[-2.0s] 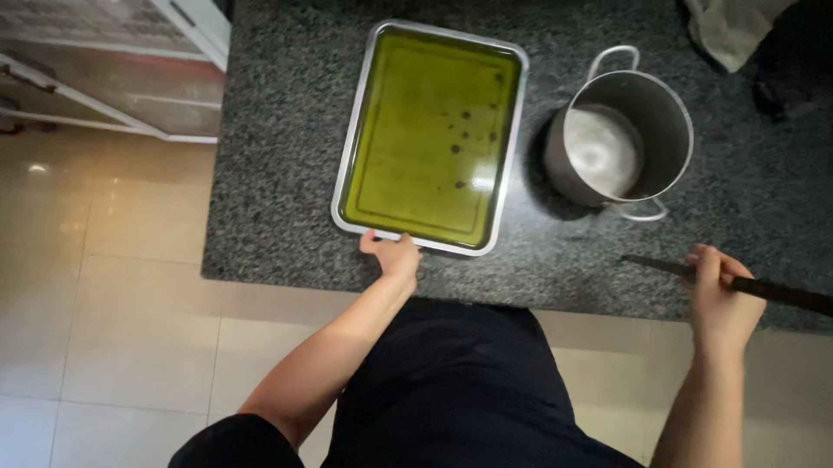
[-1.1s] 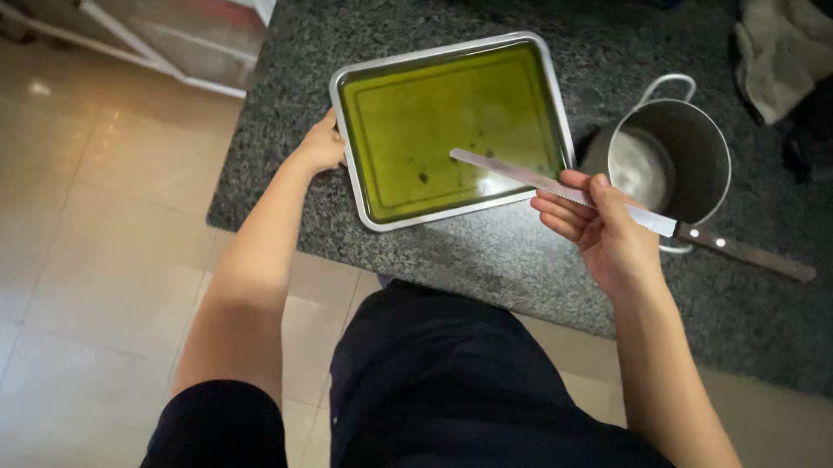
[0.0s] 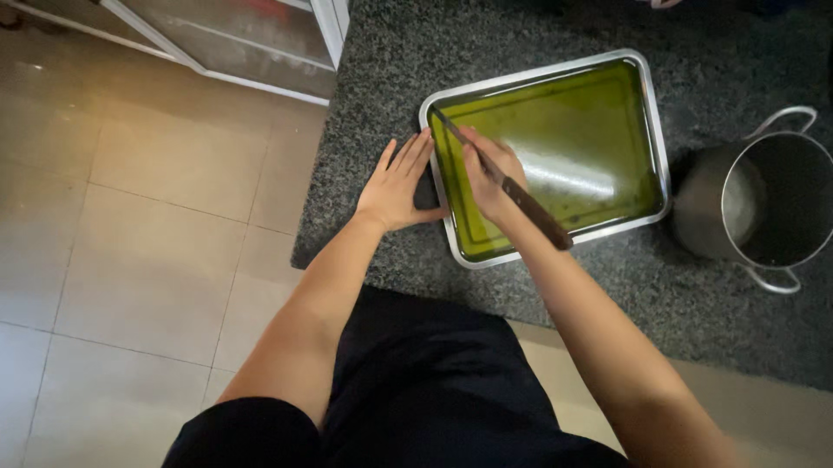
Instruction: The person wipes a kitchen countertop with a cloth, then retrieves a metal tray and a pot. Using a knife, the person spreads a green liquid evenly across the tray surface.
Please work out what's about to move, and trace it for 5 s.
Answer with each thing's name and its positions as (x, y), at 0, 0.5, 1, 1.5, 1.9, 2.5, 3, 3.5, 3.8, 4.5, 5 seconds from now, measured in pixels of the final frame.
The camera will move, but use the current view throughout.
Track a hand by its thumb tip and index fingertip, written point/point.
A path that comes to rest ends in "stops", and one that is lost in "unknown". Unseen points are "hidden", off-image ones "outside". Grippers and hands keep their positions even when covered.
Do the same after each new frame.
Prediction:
long serrated knife with wooden handle: (501, 179) (578, 297) (520, 167) (578, 218) (572, 262) (567, 252) (536, 165) (576, 223) (628, 214) (587, 282) (591, 302)
right hand: (468, 146)/(463, 127) (520, 259)/(508, 245) (484, 143)/(473, 133) (514, 186)/(501, 178) (516, 229)/(504, 221) (514, 220)/(502, 212) (495, 145)/(485, 138) (522, 244)/(521, 237) (525, 216)/(519, 203) (507, 249)/(494, 241) (513, 255)/(503, 253)

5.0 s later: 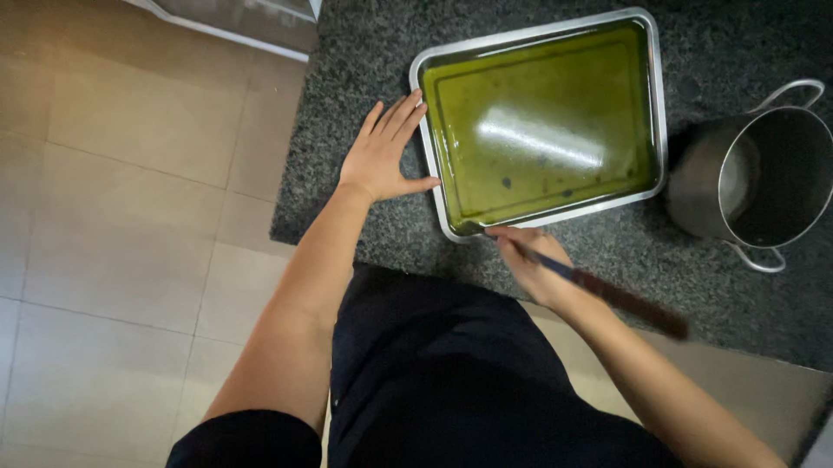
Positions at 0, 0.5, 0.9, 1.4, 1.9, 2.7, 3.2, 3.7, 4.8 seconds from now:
long serrated knife with wooden handle: (578, 277) (582, 274) (529, 165) (541, 124) (581, 200) (547, 130) (570, 168) (605, 258) (610, 292)
right hand: (501, 227)/(490, 224) (496, 223)/(485, 214) (478, 120)/(469, 105) (482, 93)/(474, 79) (500, 155)/(486, 149) (487, 95)/(476, 81) (502, 123)/(492, 121) (520, 214)/(506, 200) (520, 240)/(510, 226)

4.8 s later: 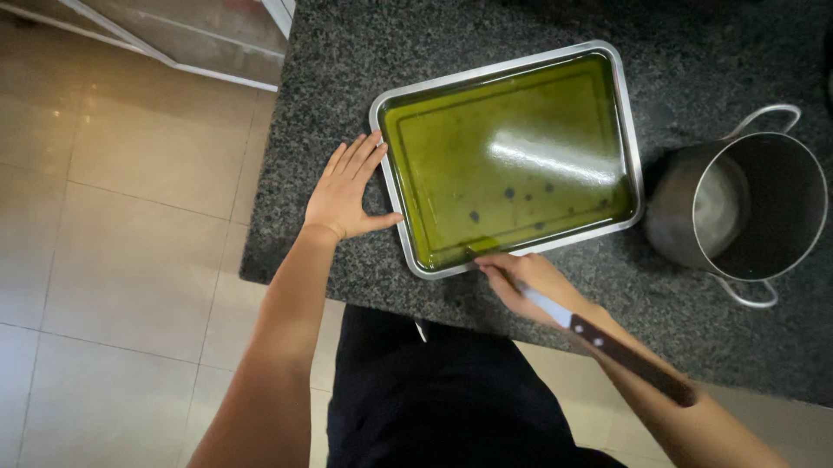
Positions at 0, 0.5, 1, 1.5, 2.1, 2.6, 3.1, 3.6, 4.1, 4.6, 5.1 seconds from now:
long serrated knife with wooden handle: (577, 325) (532, 145) (610, 263) (599, 298) (589, 274) (548, 151) (590, 193) (630, 295) (586, 223) (548, 136) (610, 224)
right hand: (488, 274)/(480, 260) (462, 108)/(458, 99) (499, 224)/(489, 219) (501, 241)/(488, 228) (502, 217)/(487, 205) (485, 114)/(477, 109) (502, 145)/(497, 153) (523, 242)/(514, 235) (511, 171)/(497, 161) (485, 103)/(479, 94) (521, 169)/(506, 156)

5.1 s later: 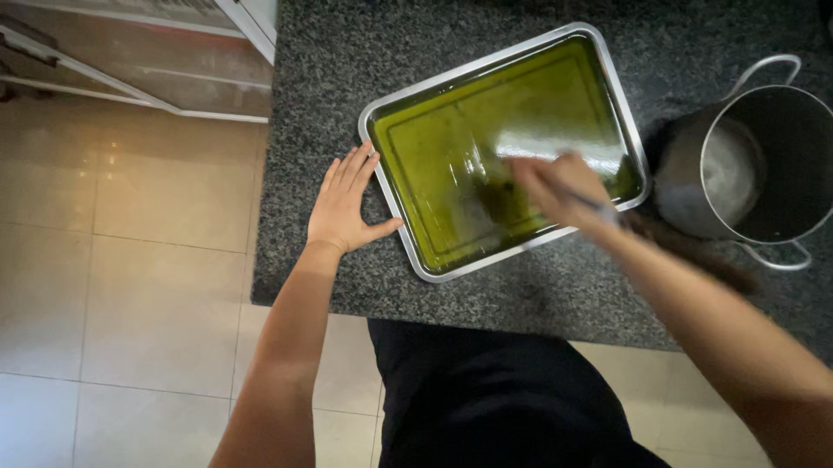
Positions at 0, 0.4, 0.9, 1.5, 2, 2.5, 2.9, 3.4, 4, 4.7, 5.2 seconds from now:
metal tray of green jelly: (505, 151) (505, 151) (505, 151) (505, 151) (505, 151) (505, 151) (487, 146) (482, 141) (478, 136) stops
long serrated knife with wooden handle: (617, 217) (623, 242) (564, 117) (589, 130) (669, 294) (641, 287) (627, 294) (520, 143) (559, 159) (570, 129) (611, 218)
right hand: (520, 170)/(504, 158) (524, 197)/(515, 192) (496, 103)/(488, 97) (510, 101)/(503, 103) (562, 243)/(549, 228) (550, 236)/(545, 223) (548, 211)/(543, 186) (480, 94)/(476, 74) (506, 118)/(498, 106) (513, 92)/(505, 80) (527, 159)/(519, 151)

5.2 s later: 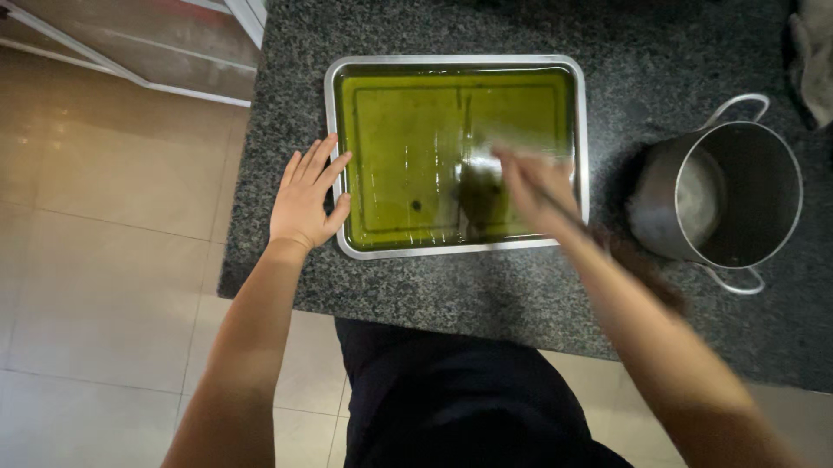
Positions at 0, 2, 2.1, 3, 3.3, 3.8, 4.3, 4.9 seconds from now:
long serrated knife with wooden handle: (583, 229) (592, 239) (569, 155) (553, 166) (622, 254) (596, 224) (567, 112) (625, 250)
left hand: (345, 196)/(348, 153) (340, 194)/(340, 151) (338, 195)/(338, 151) (334, 194)/(333, 150) stops
right hand: (504, 166)/(497, 158) (505, 179)/(498, 174) (501, 108)/(494, 97) (500, 119)/(495, 120) (520, 209)/(509, 204) (519, 167)/(506, 160) (516, 63)/(509, 56) (527, 221)/(519, 210)

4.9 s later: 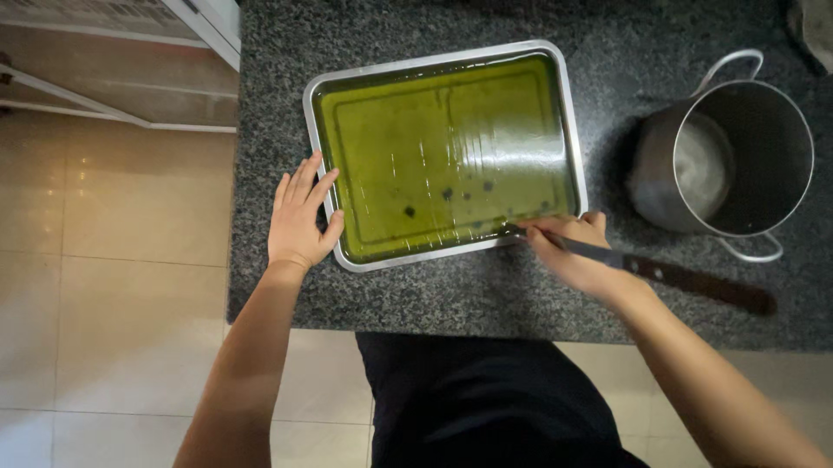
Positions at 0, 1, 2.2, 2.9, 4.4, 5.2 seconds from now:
long serrated knife with wooden handle: (630, 263) (640, 276) (624, 232) (629, 246) (654, 304) (662, 266)
right hand: (530, 236)/(522, 224) (533, 226)/(518, 224) (523, 170)/(521, 160) (531, 188)/(523, 179) (552, 237)/(534, 229) (555, 229)/(543, 208)

